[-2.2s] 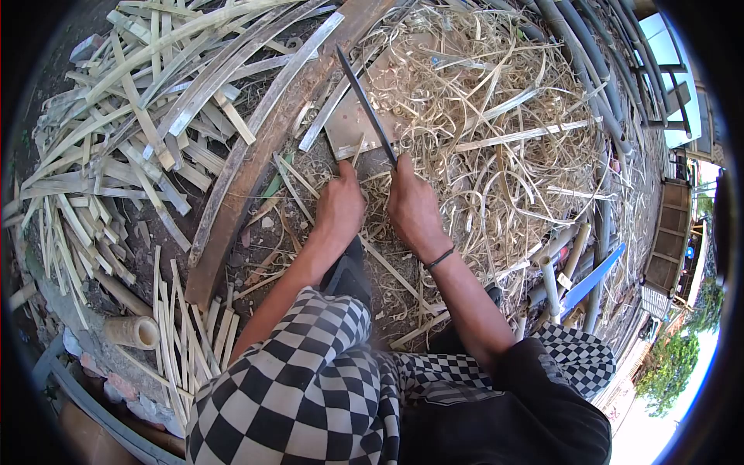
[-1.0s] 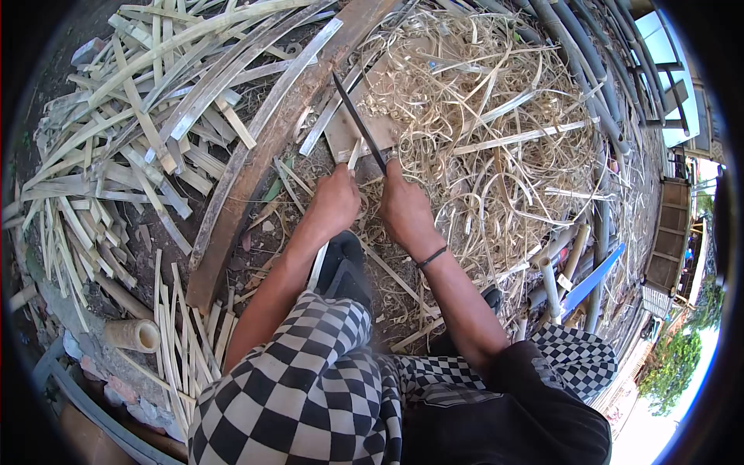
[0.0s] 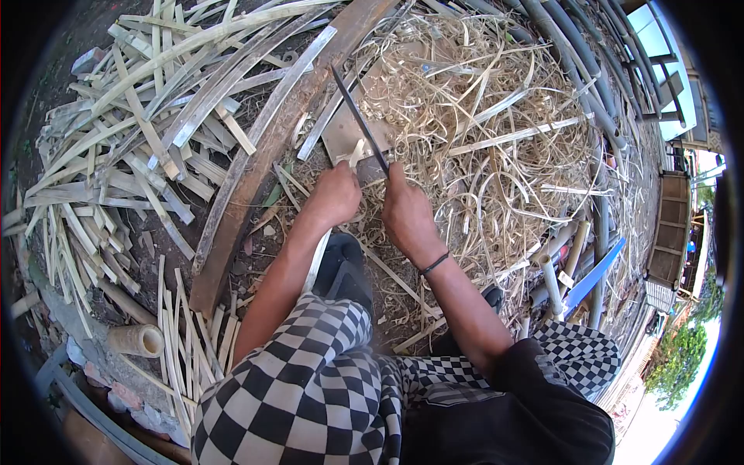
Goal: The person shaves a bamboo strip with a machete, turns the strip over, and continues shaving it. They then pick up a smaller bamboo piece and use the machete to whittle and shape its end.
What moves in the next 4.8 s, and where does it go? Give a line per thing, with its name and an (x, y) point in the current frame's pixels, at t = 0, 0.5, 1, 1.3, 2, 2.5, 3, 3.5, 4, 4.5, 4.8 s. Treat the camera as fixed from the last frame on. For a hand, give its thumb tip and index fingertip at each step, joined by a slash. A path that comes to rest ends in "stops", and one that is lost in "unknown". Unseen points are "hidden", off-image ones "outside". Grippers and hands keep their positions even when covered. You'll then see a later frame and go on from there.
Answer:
machete with a dark blade: (375, 149) (374, 155) (379, 135) (379, 135) (372, 156) (375, 149) (373, 157) (376, 161) (381, 168) (388, 173) (397, 170)
left hand: (352, 167)/(343, 169) (350, 167)/(345, 173) (352, 169)/(346, 178) (354, 168)/(346, 173) (353, 173)/(344, 174) (354, 167)/(345, 175) (350, 167)/(342, 177) (352, 169)/(344, 179) (353, 170)/(349, 184) (357, 172)/(349, 176) (349, 163)/(353, 180)
right hand: (392, 192)/(394, 171) (391, 191)/(393, 175) (387, 185)/(390, 169) (388, 180)/(392, 164) (389, 189)/(391, 175) (391, 192)/(392, 176) (397, 199)/(395, 180) (400, 199)/(399, 181) (401, 202)/(400, 186) (396, 195)/(402, 184) (401, 191)/(407, 182)

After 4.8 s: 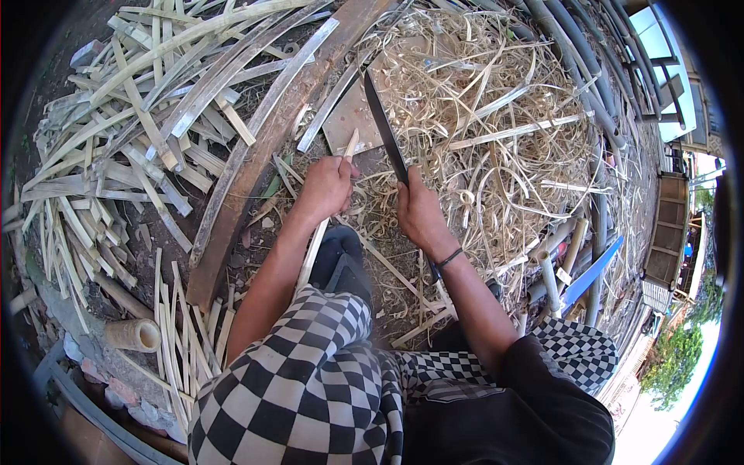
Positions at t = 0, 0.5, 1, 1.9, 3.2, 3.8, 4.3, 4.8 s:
machete with a dark blade: (398, 163) (376, 153) (379, 155) (386, 146) (390, 154) (384, 152) (385, 149) (389, 159)
left hand: (350, 155)/(354, 172) (345, 154)/(353, 168) (348, 157)/(354, 172) (355, 173)/(356, 176) (352, 176)/(347, 168) (352, 164)/(356, 177) stops
right hand: (402, 184)/(408, 175) (395, 177)/(399, 169) (400, 183)/(402, 174) (402, 176)/(407, 168) (418, 185)/(418, 172) (400, 178)/(404, 169) (411, 184)/(408, 170) (418, 188)/(416, 177)

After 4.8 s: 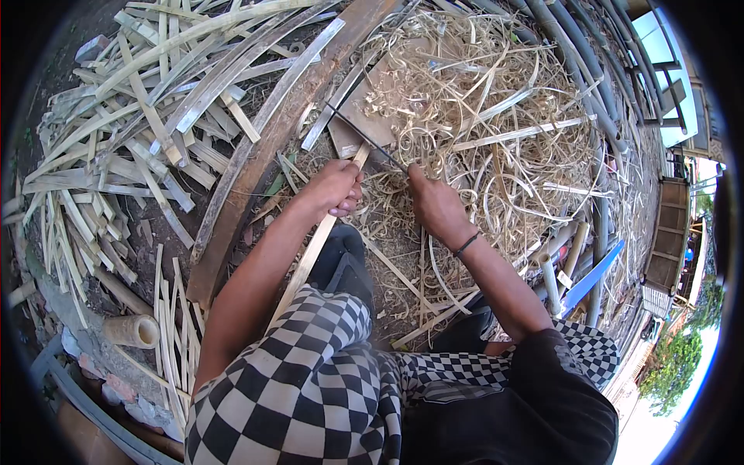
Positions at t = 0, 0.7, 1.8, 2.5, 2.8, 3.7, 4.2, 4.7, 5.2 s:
machete with a dark blade: (393, 160) (402, 162) (415, 153) (451, 199) (475, 233) stops
flat pale bamboo strip: (319, 239) (319, 241) (330, 187) hidden hidden (299, 28) (289, 45) (320, 53) (307, 47)
left hand: (357, 162)/(361, 174) (359, 164)/(361, 179) (344, 103)/(356, 115) unknown
right hand: (421, 189)/(420, 178) (426, 194)/(425, 178) (408, 187)/(422, 176) (403, 158)/(395, 183) (382, 179)/(375, 203) (481, 157)/(463, 176) (446, 156)/(438, 171) (441, 153)/(426, 172) (426, 161)/(413, 171)

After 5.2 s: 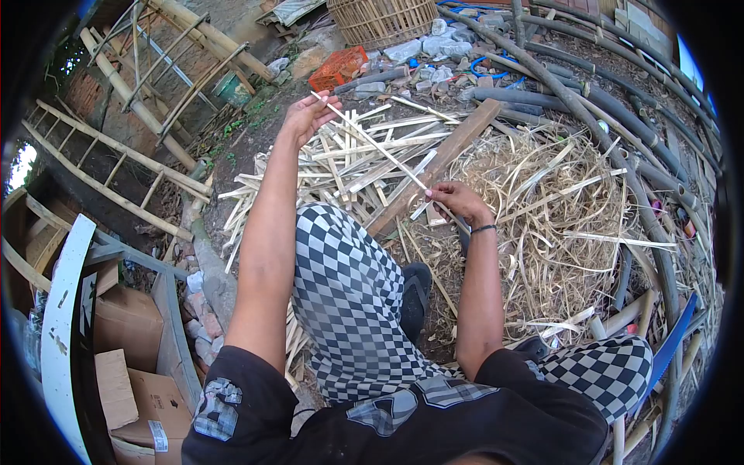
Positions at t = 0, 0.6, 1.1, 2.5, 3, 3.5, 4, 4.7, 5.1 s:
machete with a dark blade: (463, 235) (463, 235) (463, 235) (472, 207) (483, 189) (480, 183) (490, 115) (488, 109) (488, 103)
flat pale bamboo strip: (381, 150) (374, 145) (373, 143) (384, 139) (381, 125) (341, 114) (343, 87) (355, 71) (343, 67)
left hand: (327, 94)/(328, 89) (327, 92)/(326, 79) (334, 82)/(332, 72) (369, 109)/(372, 98) (357, 80)/(360, 81) (362, 66)/(371, 76) (403, 87)/(382, 93) (426, 109)/(398, 90) (428, 109)/(392, 86)
right hand: (426, 189)/(427, 198) (412, 203)/(423, 203) (412, 211)/(424, 202) (467, 225)/(474, 221) (477, 196)/(487, 199) (516, 154)/(491, 139) (490, 109)/(465, 96) (477, 117)/(452, 104) (472, 120)/(455, 108)

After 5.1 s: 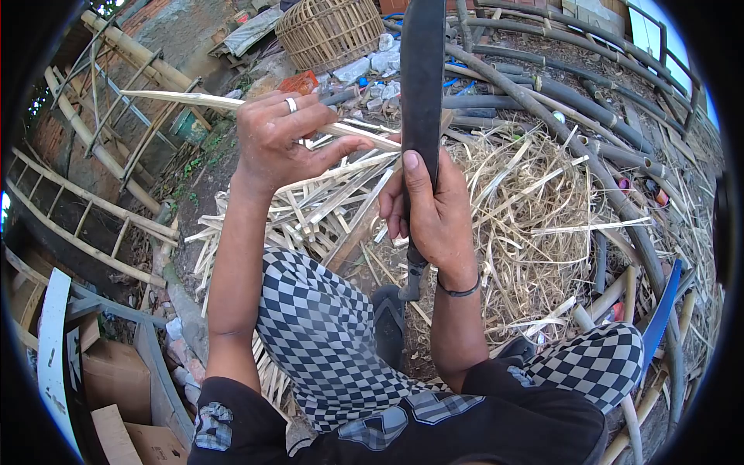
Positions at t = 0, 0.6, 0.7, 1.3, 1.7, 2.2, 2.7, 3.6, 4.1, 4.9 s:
machete with a dark blade: (421, 134) (426, 141) (429, 141) (431, 142) (428, 146) (436, 143) (433, 139) (447, 137) (456, 131) (457, 130)
flat pale bamboo strip: (273, 110) (277, 115) (279, 116) (280, 115) (273, 116) (276, 117) (273, 122) (321, 164) (322, 138) (327, 137)
left hand: (365, 141)/(325, 123) (370, 152)/(331, 133) (372, 152)/(332, 134) (370, 153)/(335, 132) (375, 148)/(330, 136) (382, 144)/(347, 130) (382, 148)/(353, 135) (355, 168)/(347, 157) (354, 139)/(348, 128) (364, 129)/(359, 120)
right hand: (411, 148)/(393, 137) (419, 148)/(398, 151) (422, 148)/(398, 150) (420, 147)/(404, 162) (395, 152)/(396, 149) (403, 143)/(421, 137) (397, 145)/(431, 136) (419, 142)/(437, 136) (431, 139)/(448, 136) (425, 139)/(435, 135)

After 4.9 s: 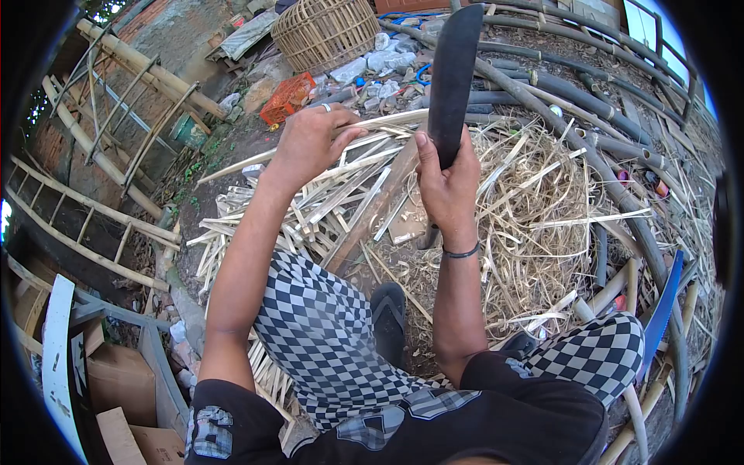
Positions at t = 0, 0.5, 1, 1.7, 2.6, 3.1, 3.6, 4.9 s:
machete with a dark blade: (446, 126) (479, 136) (480, 139) (469, 141) (499, 150) (483, 148) (439, 147) (419, 148)
flat pale bamboo strip: (320, 137) (328, 114) (327, 131) (313, 135) (336, 121) (325, 109) (308, 109) (292, 200)
left hand: (356, 129)/(351, 119) (342, 111)/(342, 101) (360, 128)/(366, 112) (357, 123)/(358, 107) (323, 130)/(328, 111) (303, 120)/(299, 113) (309, 113)/(300, 115) (266, 209)/(252, 222)
right hand: (416, 135)/(426, 131) (439, 131)/(444, 135) (440, 124)/(445, 127) (415, 141)/(416, 149) (464, 127)/(468, 136) (446, 131)/(449, 140) (387, 149)/(390, 160) (417, 139)/(408, 151)

